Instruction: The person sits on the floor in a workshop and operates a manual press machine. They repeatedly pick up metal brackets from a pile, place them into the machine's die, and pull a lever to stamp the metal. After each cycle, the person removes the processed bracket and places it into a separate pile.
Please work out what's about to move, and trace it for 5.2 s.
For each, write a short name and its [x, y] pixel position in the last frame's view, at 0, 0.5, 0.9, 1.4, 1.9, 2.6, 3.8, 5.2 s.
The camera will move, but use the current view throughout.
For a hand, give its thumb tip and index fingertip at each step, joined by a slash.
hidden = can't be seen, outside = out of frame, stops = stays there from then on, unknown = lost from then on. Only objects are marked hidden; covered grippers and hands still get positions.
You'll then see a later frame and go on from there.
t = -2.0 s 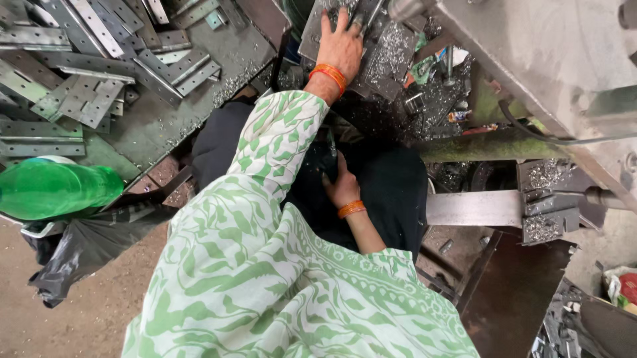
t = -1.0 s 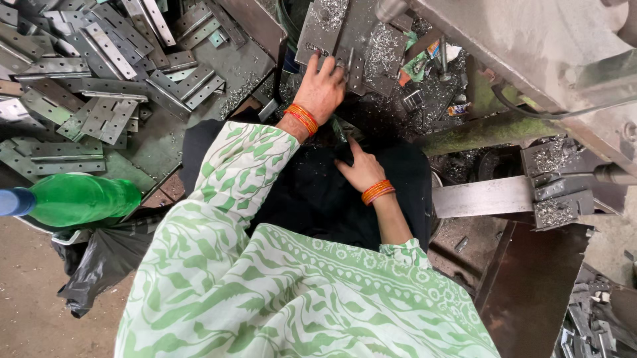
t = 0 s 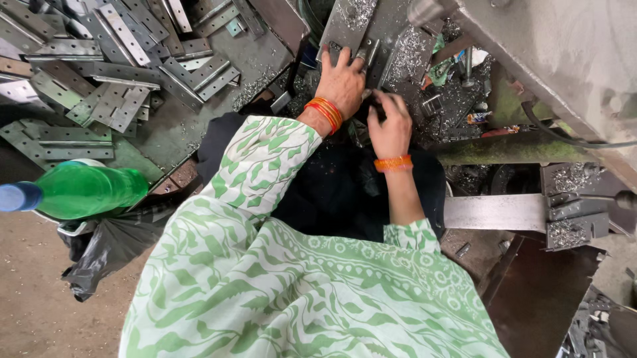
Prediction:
cloth-wrapped metal lever: [366, 179] [346, 171] [360, 156] [347, 168] [341, 173] [338, 170] [351, 171] [365, 151]
steel hinge bracket: [371, 60] [374, 48] [371, 46] [377, 41] [381, 36] [379, 28] [392, 11] [392, 11]
left hand: [362, 91]/[356, 75] [358, 83]/[357, 74] [358, 83]/[355, 75] [361, 75]/[359, 67] [362, 66]/[361, 56] [361, 58]/[358, 50] [252, 30]/[243, 24] [210, 20]/outside
right hand: [372, 108]/[376, 90] [340, 182]/[358, 155] [353, 165]/[366, 137] [341, 180]/[359, 151] [335, 183]/[352, 157] [332, 179]/[348, 154] [344, 186]/[355, 150] [347, 163]/[365, 132]

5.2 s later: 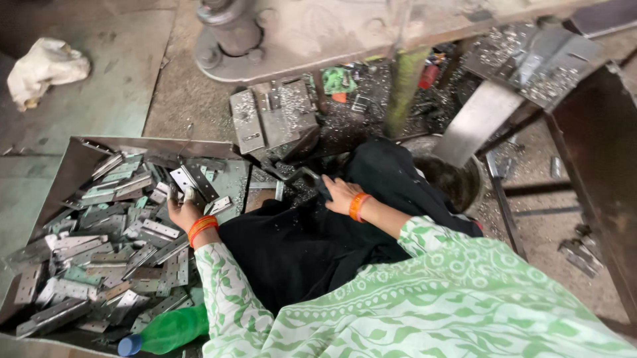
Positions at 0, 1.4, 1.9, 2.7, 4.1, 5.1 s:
cloth-wrapped metal lever: [324, 187] [316, 156] [314, 150] [319, 142] [304, 178] [315, 195]
steel hinge bracket: [193, 183] [223, 185] [222, 174] [204, 190] [275, 130] [270, 122]
left hand: [189, 191]/[173, 184] [226, 192]/[211, 188] [223, 182]/[205, 177] [210, 198]/[192, 194] [281, 150]/[274, 143] [280, 150]/[274, 142]
right hand: [326, 203]/[323, 173] [317, 166]/[319, 146] [317, 158]/[315, 139] [320, 154]/[329, 139] [303, 193]/[310, 168] [316, 206]/[315, 173]

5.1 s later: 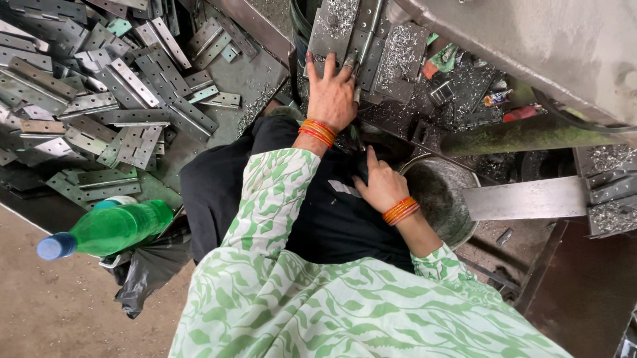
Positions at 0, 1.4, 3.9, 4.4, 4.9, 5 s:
cloth-wrapped metal lever: [360, 167] [349, 177] [360, 171] [349, 172] [359, 162] [359, 162]
steel hinge bracket: [365, 52] [363, 44] hidden hidden [368, 27] [364, 44]
left hand: [354, 93]/[350, 78] [353, 80]/[349, 73] unknown
right hand: [355, 179]/[373, 144] [349, 183]/[361, 147] [361, 184]/[372, 147] [352, 186]/[365, 154] [358, 170]/[369, 140] [358, 169]/[368, 137]

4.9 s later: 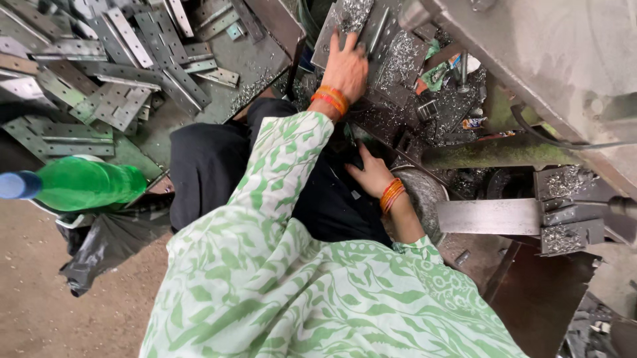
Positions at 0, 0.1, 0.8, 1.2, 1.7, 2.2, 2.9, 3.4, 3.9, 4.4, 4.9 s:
cloth-wrapped metal lever: [353, 157] [354, 156] [366, 154] [358, 167] [358, 167] [358, 167] [358, 167] [358, 167] [354, 149] [345, 145] [339, 151]
steel hinge bracket: [378, 32] [373, 47] [369, 78] [383, 88] [363, 66] [348, 88] [348, 88] [348, 88] [354, 55] [359, 38] [363, 33]
left hand: [357, 78]/[355, 69] [354, 92]/[351, 82] [359, 89]/[361, 76] [352, 80]/[357, 66] [215, 82]/[251, 68] outside outside outside [333, 58]/[339, 38] [345, 68]/[340, 59] [345, 64]/[345, 52]
right hand: [348, 168]/[361, 141] [348, 166]/[361, 138] [356, 149]/[368, 132] [389, 101]/[401, 86] [359, 101]/[360, 85] [272, 243]/[250, 230] [276, 317]/[247, 316] [301, 272]/[289, 267] [346, 161]/[352, 134] [339, 156]/[356, 126] [335, 164]/[349, 132]

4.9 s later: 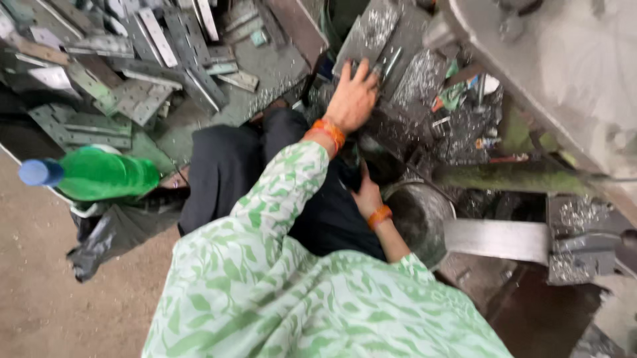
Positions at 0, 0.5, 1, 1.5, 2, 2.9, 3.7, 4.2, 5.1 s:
cloth-wrapped metal lever: [350, 174] [356, 174] [354, 172] [346, 175] [356, 176] [359, 168] [360, 166] [351, 164] [364, 161]
steel hinge bracket: [389, 66] [389, 62] [392, 49] [394, 49] [396, 48] [397, 44] [405, 29] stops
left hand: [368, 95]/[369, 82] [370, 93]/[367, 84] [371, 84]/[370, 75] [374, 84]/[376, 73] [376, 80]/[374, 73] [374, 84]/[372, 73] [312, 53]/[308, 31] [205, 87]/[173, 79] [257, 61]/[225, 37]
right hand: [345, 186]/[362, 157] [349, 183]/[367, 156] [349, 184]/[365, 155] [341, 184]/[359, 158] [352, 187]/[368, 162] [354, 178]/[368, 154] [352, 177]/[363, 152] [350, 175]/[356, 149] [359, 172]/[367, 146]

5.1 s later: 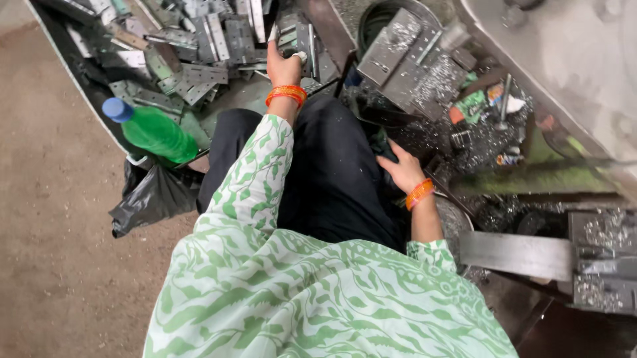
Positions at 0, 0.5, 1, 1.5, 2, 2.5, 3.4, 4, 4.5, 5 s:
cloth-wrapped metal lever: [385, 151] [391, 150] [388, 145] [376, 152] [381, 147] [370, 171] [365, 166] [362, 174] [376, 163] [366, 172]
steel hinge bracket: [310, 50] [400, 82] [412, 75] [411, 74] [410, 71] [418, 68] [422, 53] [424, 59] [426, 53] [436, 52]
left hand: [301, 56]/[277, 35] [389, 79]/[382, 48] [392, 101]/[393, 89] [395, 97]/[392, 94] [395, 98]/[394, 92] [395, 94]/[395, 88] [401, 82]/[401, 76] [404, 82]/[405, 75] [404, 84]/[403, 78] [411, 81]/[411, 74]
right hand: [380, 159]/[390, 139] [386, 155]/[397, 136] [384, 153]/[394, 135] [371, 163]/[392, 138] [377, 154]/[391, 144] [360, 179]/[381, 154] [362, 176]/[380, 154] [360, 182]/[376, 161] [372, 171]/[385, 153] [363, 180]/[379, 159]

